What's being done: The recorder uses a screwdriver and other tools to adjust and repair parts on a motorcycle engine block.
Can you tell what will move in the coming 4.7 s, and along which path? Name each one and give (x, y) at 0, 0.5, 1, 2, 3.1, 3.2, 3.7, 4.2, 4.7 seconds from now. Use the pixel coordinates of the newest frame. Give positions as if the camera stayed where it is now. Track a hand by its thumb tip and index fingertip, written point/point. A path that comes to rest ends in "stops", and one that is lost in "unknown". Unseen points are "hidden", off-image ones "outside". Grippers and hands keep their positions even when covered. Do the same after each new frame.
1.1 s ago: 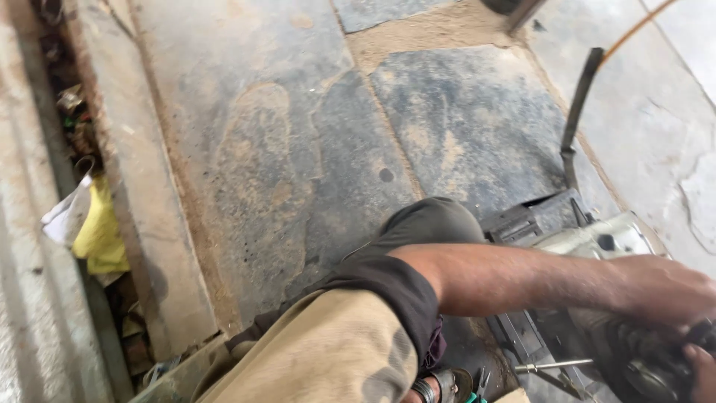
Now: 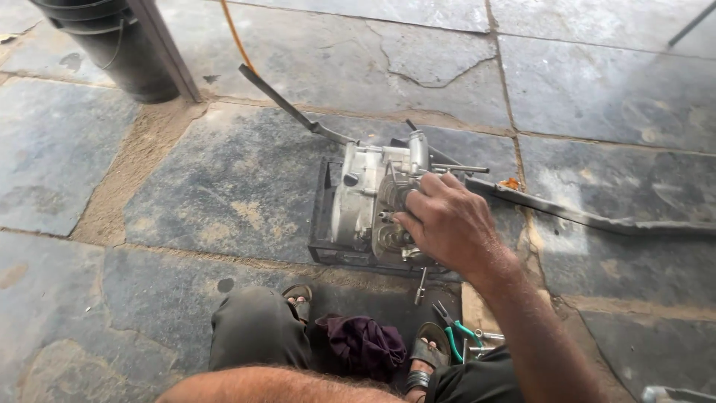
small thin metal hex key: hidden hidden hidden (380, 173) (391, 184) (392, 182) (388, 182) (391, 183) hidden
right hand: (397, 219)/(417, 211) (398, 224)/(420, 218) (402, 226)/(418, 220) (398, 232)/(403, 215) (396, 227)/(412, 223) (396, 230)/(415, 223) (403, 232)/(416, 227) (406, 234)/(414, 224) (414, 227)/(422, 219)

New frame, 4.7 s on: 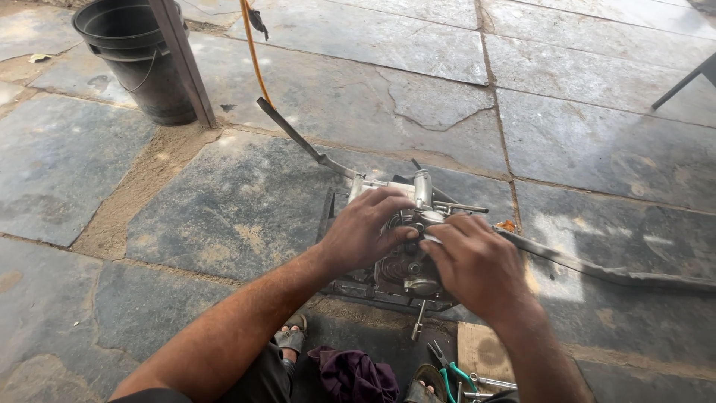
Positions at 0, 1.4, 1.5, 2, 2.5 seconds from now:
left hand: (414, 235)/(410, 205) (411, 251)/(404, 234) (410, 251)/(402, 236) (401, 242)/(416, 236) (413, 253)/(401, 242)
right hand: (423, 250)/(431, 243) (578, 202)/(547, 207) (585, 202)/(550, 207) (587, 201)/(549, 206) (591, 204)/(554, 211)

